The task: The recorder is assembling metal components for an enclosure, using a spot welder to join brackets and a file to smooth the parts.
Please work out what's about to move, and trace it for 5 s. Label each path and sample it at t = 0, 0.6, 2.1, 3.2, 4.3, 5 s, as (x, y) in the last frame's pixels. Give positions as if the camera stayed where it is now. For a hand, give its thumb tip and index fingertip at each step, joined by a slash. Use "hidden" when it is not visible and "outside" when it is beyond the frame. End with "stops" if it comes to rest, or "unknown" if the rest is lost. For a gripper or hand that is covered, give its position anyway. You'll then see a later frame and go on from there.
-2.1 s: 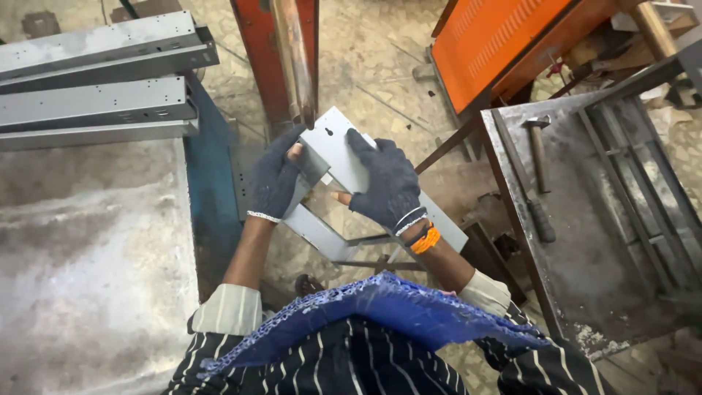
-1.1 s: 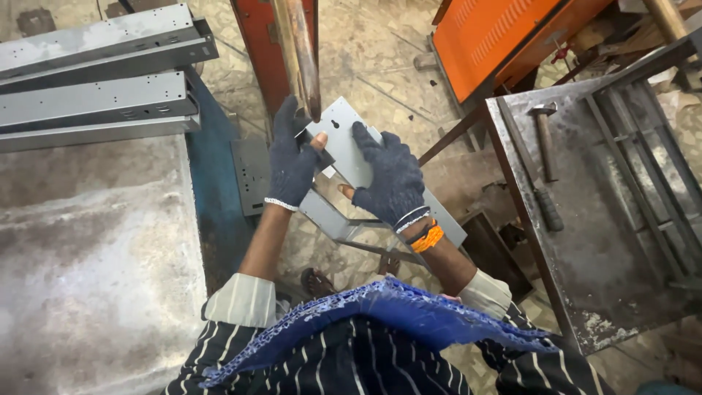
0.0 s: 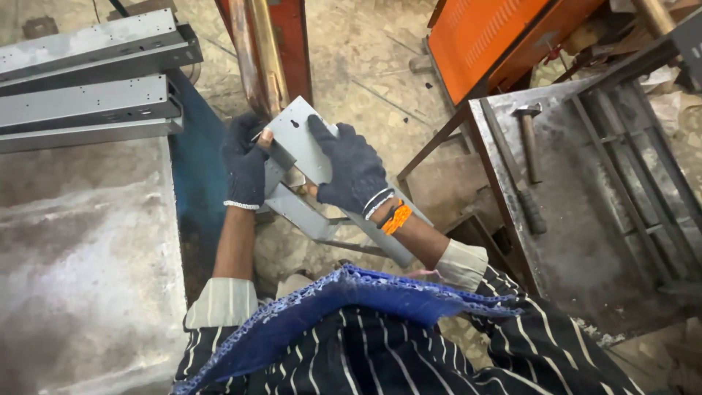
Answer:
grey sheet-metal enclosure frame: (324, 192) (330, 191) (333, 204) (332, 204) (331, 195) (332, 193)
left hand: (269, 131)/(258, 118) (271, 136)/(268, 125) (263, 131)/(261, 118) (269, 156)/(259, 118) (295, 140)/(258, 120) (294, 144)/(260, 122)
right hand: (308, 188)/(313, 114) (311, 188)/(314, 114) (301, 193)/(294, 127) (302, 196)/(300, 130) (301, 187)/(298, 125) (302, 186)/(299, 123)

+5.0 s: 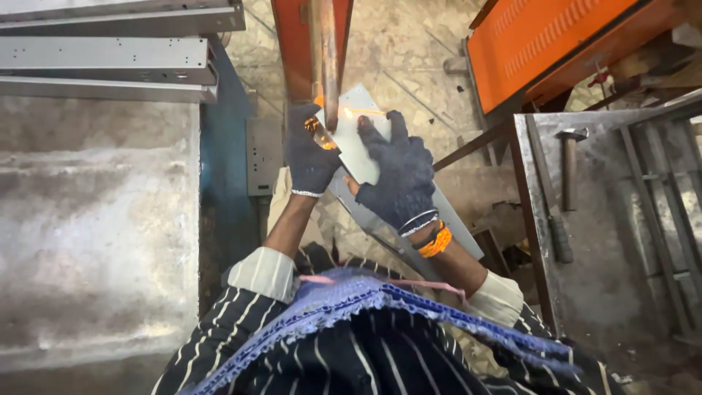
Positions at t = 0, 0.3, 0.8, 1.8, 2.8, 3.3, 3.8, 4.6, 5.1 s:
grey sheet-metal enclosure frame: (378, 195) (376, 194) (382, 191) (396, 169) (392, 165) (397, 159) (389, 188) (396, 213) (434, 223)
small flat metal strip: (322, 132) (322, 130) (327, 136) (337, 156) (337, 146) (337, 149) (336, 151) (352, 159) (322, 158)
left hand: (344, 140)/(315, 112) (351, 132)/(314, 106) (350, 140)/(316, 103) (361, 161)/(318, 130) (358, 156)/(319, 120) (363, 164)/(322, 136) (355, 168)/(326, 123) (364, 182)/(348, 130) (345, 189)/(348, 163)
right hand: (352, 185)/(362, 120) (347, 181)/(357, 115) (359, 174)/(362, 115) (379, 181)/(359, 120) (377, 173)/(360, 115) (379, 179)/(360, 124) (366, 194)/(364, 134) (367, 200)/(429, 126) (391, 214)/(420, 141)

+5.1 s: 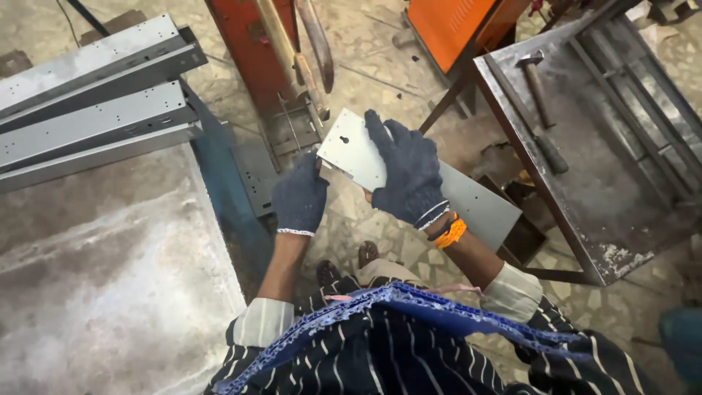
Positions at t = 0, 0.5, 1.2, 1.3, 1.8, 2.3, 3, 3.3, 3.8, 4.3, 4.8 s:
grey sheet-metal enclosure frame: (411, 184) (393, 189) (387, 210) (358, 220) (332, 198) (364, 200) (335, 235) (334, 254) (317, 236) (290, 220) (277, 197)
small flat metal strip: (294, 158) (273, 166) (340, 159) (371, 151) (432, 152) (212, 151) (288, 168) (295, 177) (250, 174) (233, 151) (221, 126)
left hand: (324, 180)/(319, 155) (277, 182)/(286, 182) (349, 174)/(346, 178) (379, 183)/(376, 170) (415, 185)/(415, 168) (210, 165)/(218, 165) (286, 180)/(290, 190) (292, 190)/(303, 200) (252, 187)/(267, 197) (233, 165)/(251, 178) (216, 140)/(238, 150)
right hand: (370, 188)/(372, 112) (423, 203)/(458, 100) (509, 152)/(546, 82) (459, 187)/(476, 134) (397, 205)/(398, 196) (406, 204)/(417, 188) (400, 216)/(404, 205) (391, 210)/(376, 192) (349, 188)/(347, 146) (313, 170)/(314, 133) (301, 165)/(306, 95)

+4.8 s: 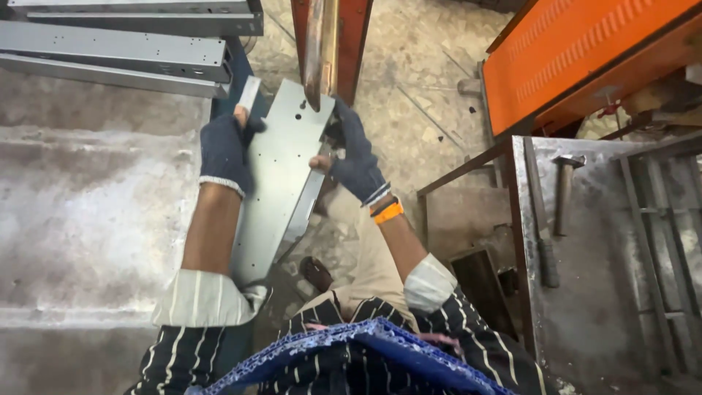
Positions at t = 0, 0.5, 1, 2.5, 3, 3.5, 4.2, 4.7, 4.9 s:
grey sheet-metal enclosure frame: (274, 181) (278, 180) (263, 192) (285, 173) (284, 172) (280, 179) stops
small flat metal strip: (249, 95) (259, 90) (278, 160) (342, 97) (345, 102) (344, 114) (343, 121) (333, 136) (333, 138)
left hand: (240, 106)/(257, 124) (251, 102)/(263, 120) (265, 167)/(269, 156) (287, 124)/(280, 100) (287, 121)/(280, 100) (288, 122)/(282, 108) (290, 130)/(287, 115) stops
right hand: (307, 161)/(337, 97) (307, 160)/(339, 102) (286, 170)/(300, 153) (347, 96)/(335, 86) (347, 107)/(335, 92) (344, 116)/(336, 101) (341, 118)/(336, 107) (310, 154)/(337, 104) (306, 142)/(338, 105)

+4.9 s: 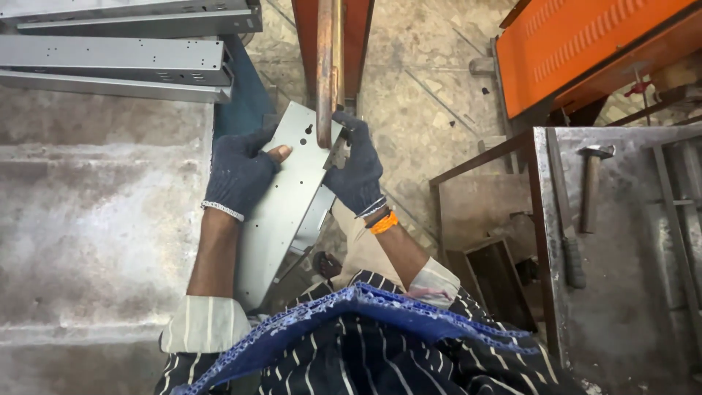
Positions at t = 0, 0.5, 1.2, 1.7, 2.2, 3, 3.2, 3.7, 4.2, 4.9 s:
grey sheet-metal enclosure frame: (283, 203) (281, 201) (277, 201) (280, 200) (279, 201) (286, 189) (290, 187) (247, 190) (238, 189) (246, 216)
small flat metal strip: (336, 151) (336, 147) (333, 147) (337, 148) (339, 150) (344, 135) (348, 137) hidden hidden (347, 165)
left hand: (286, 150)/(282, 127) (287, 146)/(284, 124) (284, 146)/(282, 126) (288, 145)/(287, 128) (288, 144)/(285, 125) (294, 130)/(287, 113) (296, 128)/(290, 110) (289, 129)/(276, 116) (287, 125)/(273, 123) (268, 119)/(265, 146)
right hand: (307, 157)/(339, 116) (311, 156)/(337, 112) (304, 157)/(335, 113) (309, 156)/(339, 116) (314, 157)/(340, 118) (321, 144)/(347, 103) (321, 149)/(352, 106) (319, 203)/(345, 144) (324, 205)/(345, 148) (344, 170)/(344, 148)

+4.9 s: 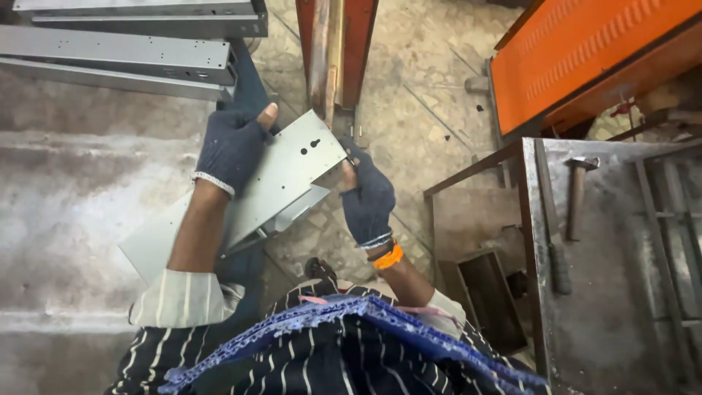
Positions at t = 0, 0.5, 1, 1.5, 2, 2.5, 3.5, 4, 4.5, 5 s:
grey sheet-metal enclosure frame: (247, 203) (274, 221) (296, 264) (364, 256) (479, 231) (506, 262) outside outside outside outside
small flat metal strip: (349, 157) (359, 162) (392, 166) (453, 199) (486, 143) (469, 129) (595, 230) (585, 218) (561, 178) (432, 162)
left hand: (273, 110)/(268, 137) (276, 127)/(278, 157) (344, 197)/(326, 176) (458, 215)/(443, 220) (498, 148)/(489, 141) (482, 132)/(477, 130) (610, 246)/(595, 257) (599, 228)/(585, 242) (581, 181)/(566, 195) (445, 162)/(452, 170)
right hand: (345, 162)/(346, 140) (367, 166)/(363, 152) (396, 171)/(401, 165) (467, 275)/(459, 246) (509, 262)/(524, 259) (530, 266)/(554, 265) outside outside (700, 200)/outside (515, 177)/(527, 154)

